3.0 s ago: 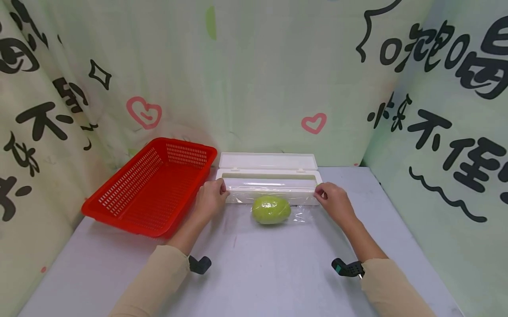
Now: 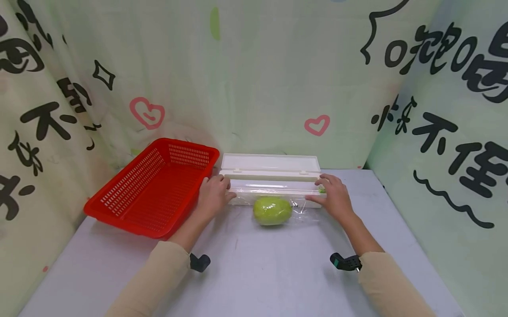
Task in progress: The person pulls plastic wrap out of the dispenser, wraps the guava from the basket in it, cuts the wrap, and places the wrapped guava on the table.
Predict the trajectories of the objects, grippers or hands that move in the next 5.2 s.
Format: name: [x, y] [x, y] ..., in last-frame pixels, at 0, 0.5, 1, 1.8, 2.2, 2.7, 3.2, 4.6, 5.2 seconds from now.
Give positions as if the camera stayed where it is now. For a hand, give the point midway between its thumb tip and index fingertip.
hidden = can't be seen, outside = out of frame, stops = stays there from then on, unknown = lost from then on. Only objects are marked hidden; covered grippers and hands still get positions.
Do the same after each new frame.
green guava: [273, 210] [273, 210] [273, 211] [272, 208] [275, 204] [274, 195] [272, 190] [274, 181] [274, 178]
clear plastic wrap sheet: [274, 203] [274, 203] [275, 208] [272, 204] [275, 202] [274, 194] [272, 189] [274, 182] [274, 179]
left hand: [240, 191] [247, 194] [274, 213] [272, 206] [276, 206] [276, 195] [273, 187] [269, 182] [269, 180]
right hand: [316, 191] [316, 190] [288, 207] [282, 206] [286, 197] [285, 194] [282, 191] [288, 182] [288, 180]

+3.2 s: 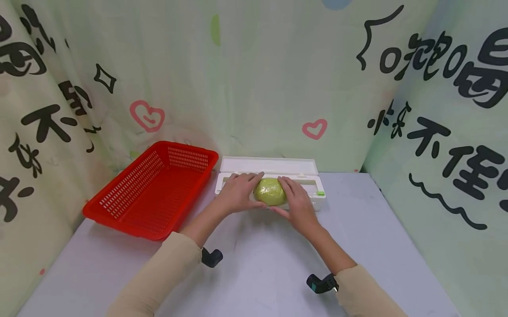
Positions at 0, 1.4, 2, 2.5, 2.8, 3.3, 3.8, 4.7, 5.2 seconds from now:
green guava: [271, 192] [272, 183] [272, 180] [273, 176] [272, 174] [272, 172] [271, 170] [271, 167] [272, 165]
clear plastic wrap sheet: [271, 191] [272, 184] [272, 181] [273, 178] [272, 176] [271, 176] [271, 174] stops
left hand: [272, 189] [268, 185] [268, 182] [267, 179] [266, 176] [265, 174] [265, 172] stops
right hand: [280, 193] [286, 185] [286, 182] [287, 179] [286, 175] [287, 175] [288, 173] stops

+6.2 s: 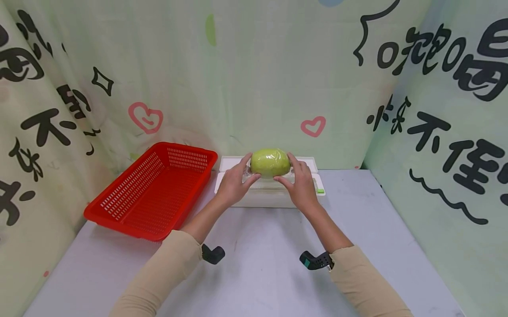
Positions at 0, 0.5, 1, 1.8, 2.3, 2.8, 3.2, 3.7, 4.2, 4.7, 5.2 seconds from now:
green guava: [271, 162] [270, 161] [270, 160] [269, 158] [270, 158] [271, 156] [271, 155] [271, 154] [272, 152] [273, 152] [273, 157]
right hand: [287, 166] [287, 165] [287, 164] [288, 163] [288, 162] [288, 160] [289, 160] [289, 158] [290, 157] [292, 157] [287, 158]

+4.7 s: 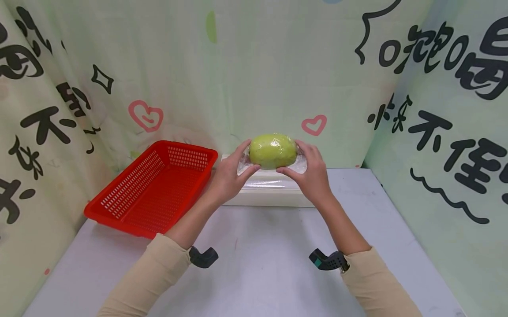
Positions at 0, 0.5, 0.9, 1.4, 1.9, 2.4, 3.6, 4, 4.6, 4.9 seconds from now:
green guava: [273, 151] [274, 156] [273, 159] [271, 162] [270, 166] [271, 167] [272, 171] stops
clear plastic wrap sheet: [272, 162] [273, 166] [273, 168] [270, 169] [270, 171] [270, 172] [273, 174] stops
left hand: [262, 154] [263, 157] [262, 159] [262, 160] [262, 163] [262, 164] [269, 173] stops
right hand: [292, 155] [288, 157] [284, 162] [283, 164] [281, 168] [282, 169] [282, 170] stops

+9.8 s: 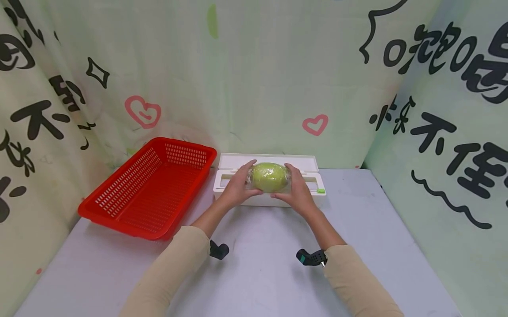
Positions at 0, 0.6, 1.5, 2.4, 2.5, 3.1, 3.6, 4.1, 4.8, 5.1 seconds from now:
green guava: [269, 177] [269, 173] [270, 168] [271, 163] [271, 162] [271, 160] stops
clear plastic wrap sheet: [269, 179] [269, 176] [270, 171] [271, 167] stops
left hand: [267, 177] [265, 174] [267, 169] [266, 165] [267, 165] [266, 162] stops
right hand: [285, 179] [285, 175] [286, 169] [287, 166] [287, 165] [287, 162] [289, 161] stops

